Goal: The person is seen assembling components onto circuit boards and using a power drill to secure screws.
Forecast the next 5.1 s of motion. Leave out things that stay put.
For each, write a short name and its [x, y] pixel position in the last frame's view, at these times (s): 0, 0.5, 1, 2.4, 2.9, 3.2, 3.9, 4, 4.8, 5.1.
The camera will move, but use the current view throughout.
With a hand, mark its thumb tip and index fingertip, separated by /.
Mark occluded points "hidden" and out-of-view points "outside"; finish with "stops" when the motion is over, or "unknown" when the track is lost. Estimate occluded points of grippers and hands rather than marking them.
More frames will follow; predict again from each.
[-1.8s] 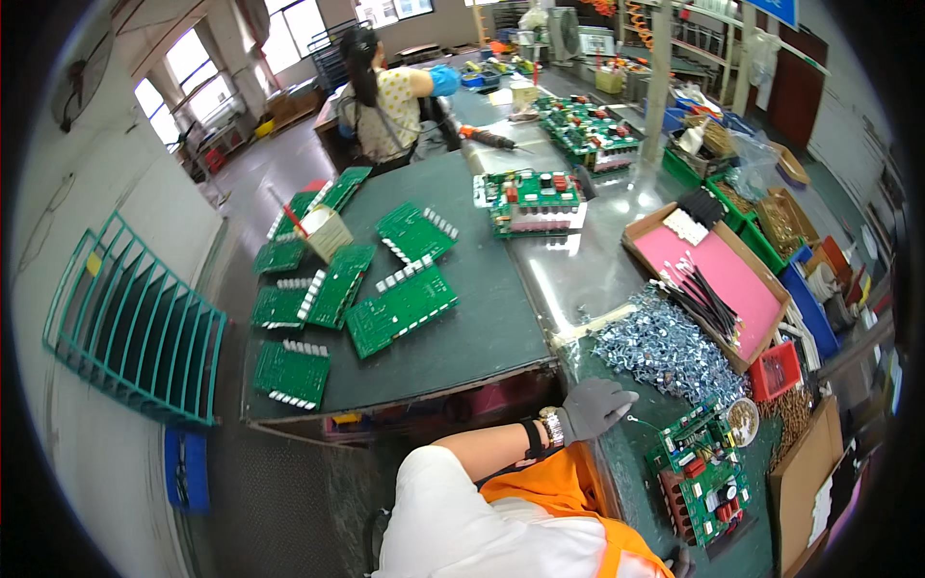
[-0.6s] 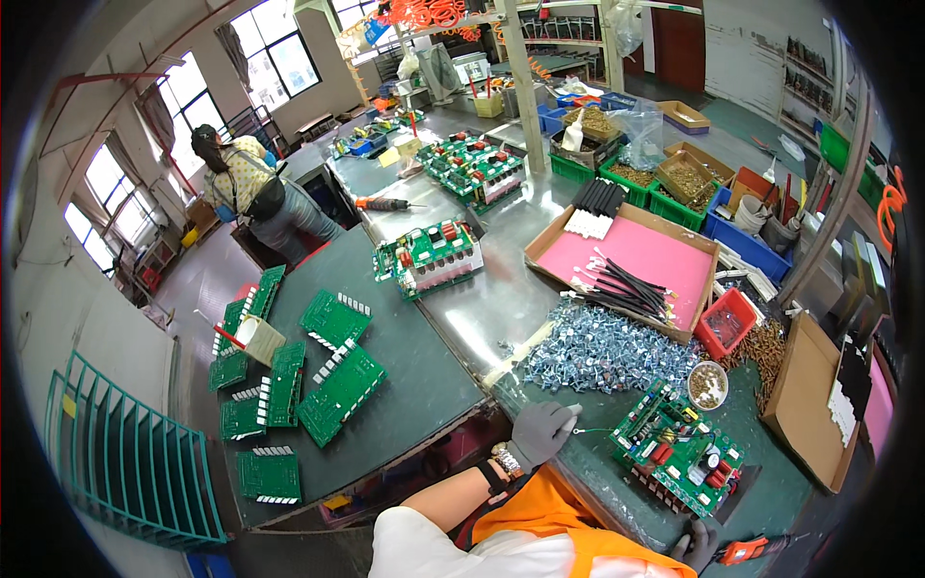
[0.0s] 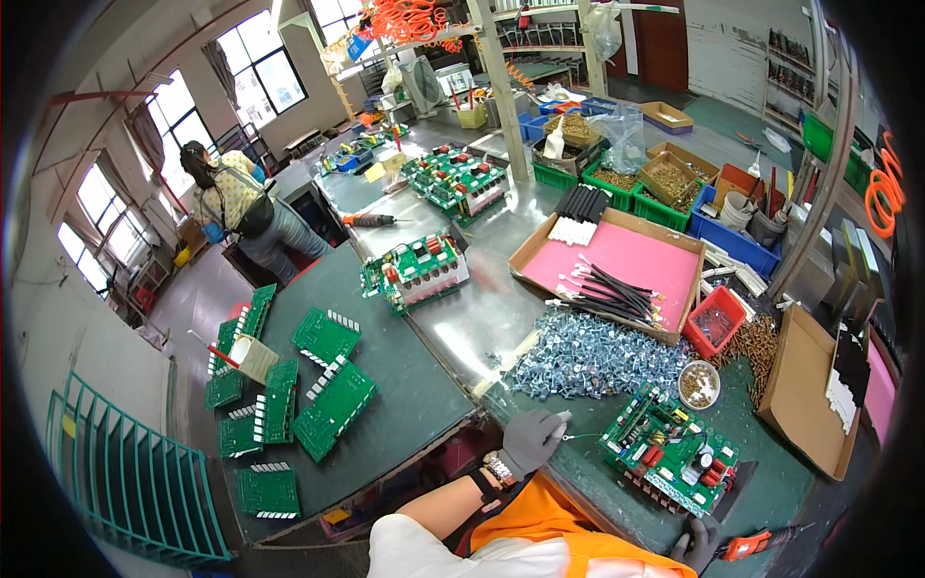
left hand: [563, 424]/[568, 416] [560, 426]/[567, 417] [530, 276]/[542, 262] [550, 254]/[562, 237] [569, 258]/[582, 238] [580, 275]/[593, 252] [527, 417]/[537, 400] [525, 416]/[534, 399] [538, 421]/[556, 402] [536, 421]/[551, 402]
right hand: [686, 536]/[696, 517] [684, 538]/[695, 519] [680, 552]/[688, 538] [672, 563]/[678, 557] [670, 550]/[676, 542] [738, 543]/[749, 527] [796, 406]/[803, 397] [797, 403]/[803, 396] [804, 406]/[811, 402] [808, 409]/[813, 403]

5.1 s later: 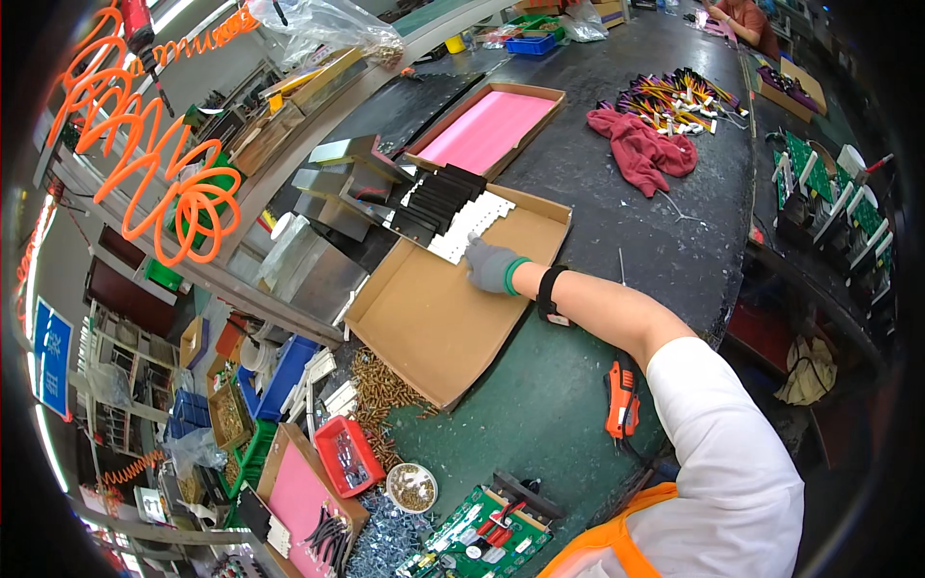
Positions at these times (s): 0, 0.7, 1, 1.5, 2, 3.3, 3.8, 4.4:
right hand: [475, 271]/[471, 256] [479, 265]/[474, 250] [480, 257]/[482, 243] [481, 257]/[484, 243] [485, 252]/[488, 241] [495, 249]/[495, 235] [496, 249]/[497, 237] [503, 235]/[506, 222]

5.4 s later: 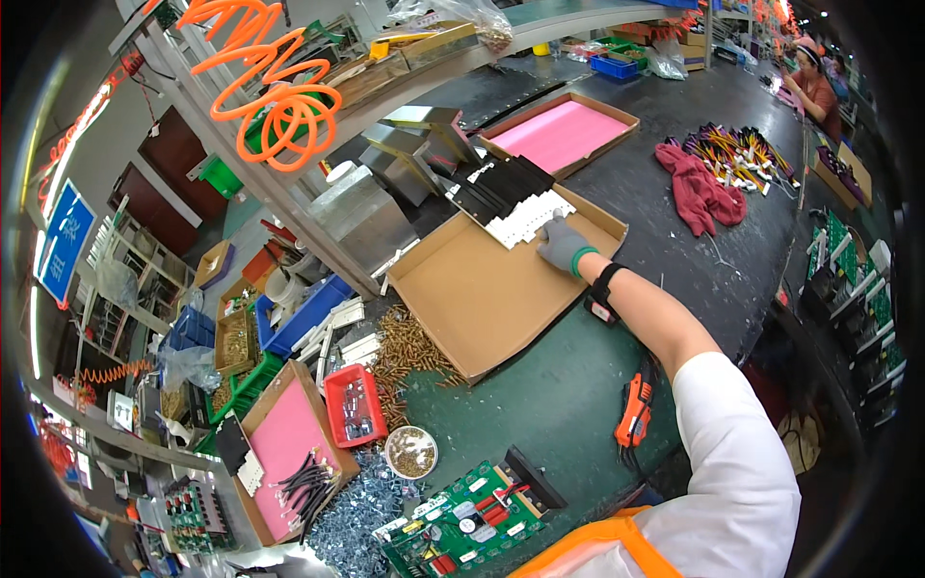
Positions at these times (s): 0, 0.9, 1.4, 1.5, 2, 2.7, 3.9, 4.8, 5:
white plastic strips with holes: hidden hidden hidden hidden hidden hidden hidden [508, 230] [512, 270]
black insulating sheet: hidden hidden hidden hidden hidden hidden hidden [515, 211] [521, 256]
left hand: outside/[397, 577] outside outside/[401, 577] outside/[399, 574] outside/[411, 565] [429, 574]/[414, 561] [430, 573]/[412, 560] [425, 575]/[413, 564] [416, 576]/[408, 565]
right hand: [543, 246]/[544, 236] [535, 273]/[536, 250] [503, 239]/[504, 231] [500, 225]/[505, 226] [519, 199]/[528, 187] [523, 194]/[527, 183] [515, 208]/[518, 197] [562, 249]/[569, 237] [579, 301]/[572, 276]

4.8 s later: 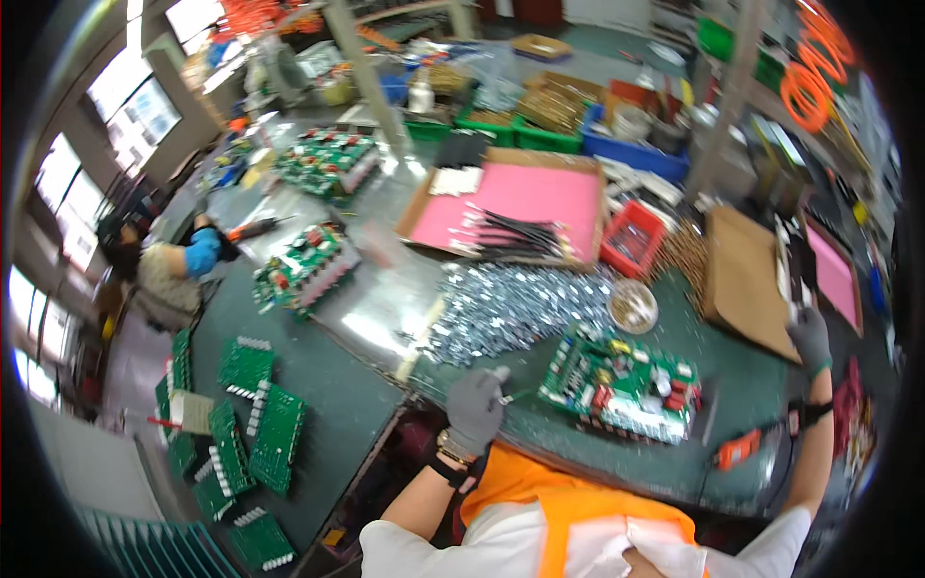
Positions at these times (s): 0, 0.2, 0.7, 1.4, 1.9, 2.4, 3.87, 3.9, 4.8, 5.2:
white plastic strips with holes: [785, 277] [784, 296] [771, 342] [753, 365] [642, 399] [613, 386] [655, 413] stops
black insulating sheet: [798, 275] [795, 296] [781, 342] [766, 361] [658, 384] [630, 375] [667, 423] stops
black insulating sheet with holes: hidden hidden [781, 342] [766, 361] [658, 384] [630, 375] [667, 423] stops
left hand: [499, 393]/[510, 376] [491, 386]/[503, 372] [465, 380]/[474, 359] [520, 433]/[537, 417] [659, 451]/[670, 417] [639, 431]/[649, 419] [657, 437]/[660, 465] [656, 437]/[660, 465] [648, 444]/[650, 467] [650, 445]/[653, 467]
right hand: [792, 325]/[800, 324] [790, 354]/[796, 340] [773, 411]/[782, 398] [753, 439]/[767, 422] [659, 468]/[676, 444] [629, 459]/[650, 431] [689, 393]/[681, 384] [689, 397]/[680, 387] [678, 389]/[680, 381] [684, 391]/[683, 383]

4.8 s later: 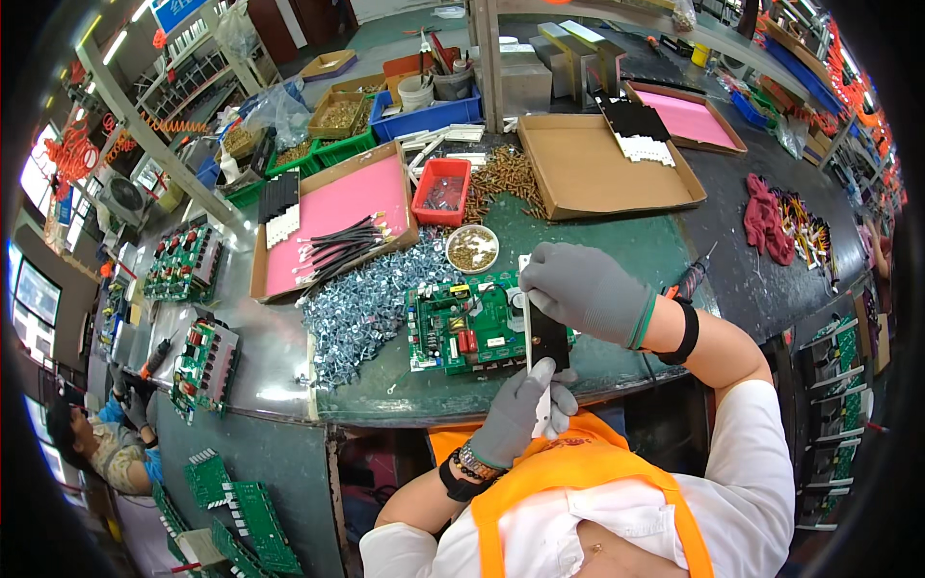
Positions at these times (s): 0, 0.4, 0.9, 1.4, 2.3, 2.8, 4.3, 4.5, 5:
white plastic strips with holes: [528, 341] [532, 337] [546, 332] [536, 329] [540, 274] [573, 284] [559, 329] [572, 328] [593, 318]
black insulating sheet: [548, 338] [481, 366] [403, 441] [373, 458] [565, 286] [621, 272] [663, 300] [703, 298] [741, 284]
black insulating sheet with holes: [548, 338] [552, 338] [563, 329] [554, 328] [550, 289] [589, 286] [580, 316] [592, 319] [615, 308]
left hand: [544, 361]/[570, 380] [547, 360]/[574, 378] [560, 349]/[586, 372] [551, 350]/[580, 369] [547, 361]/[570, 394] [572, 358]/[588, 382] [570, 353]/[587, 379] [579, 352]/[595, 380] [604, 353]/[600, 381]
right hand: [539, 297]/[537, 289] [545, 296]/[537, 289] [560, 292]/[544, 288] [556, 294]/[543, 293] [554, 363]/[542, 351] [581, 369]/[564, 349] [605, 293]/[609, 309] [605, 302]/[592, 327] [629, 288]/[617, 316]

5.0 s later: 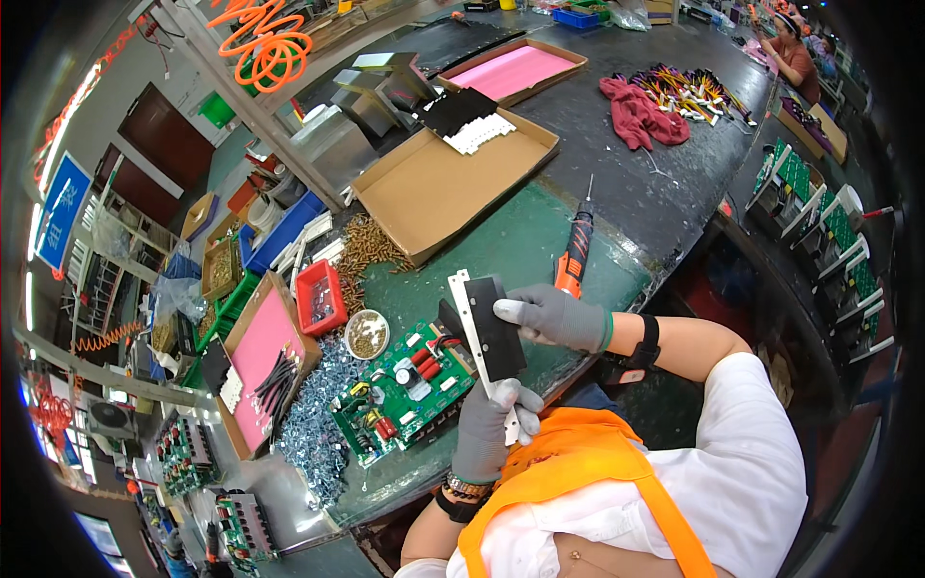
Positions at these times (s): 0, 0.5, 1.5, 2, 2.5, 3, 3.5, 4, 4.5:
white plastic strips with holes: [478, 351] [467, 349] [462, 364] [453, 370] [461, 355] [454, 371] [464, 373] [474, 381] [475, 382]
black insulating sheet: [496, 328] [516, 276] [475, 271] [442, 305] stops
black insulating sheet with holes: [496, 328] [511, 297] [498, 270] [516, 274] [475, 352] [443, 381] [444, 383] stops
left hand: [503, 379]/[524, 398] [489, 378]/[500, 365] [486, 394]/[499, 380] [475, 399]/[490, 383] [524, 395]/[493, 375] [459, 402]/[485, 389] [462, 404]/[496, 401] [469, 404]/[506, 403] [481, 408]/[512, 405]
right hand: [497, 303]/[507, 331] [511, 275]/[526, 301] [497, 278]/[515, 263] [479, 269]/[493, 266] [478, 383]/[498, 375] [500, 343]/[472, 339] [498, 346]/[484, 345] [460, 368]/[456, 357] [451, 355]/[452, 340]

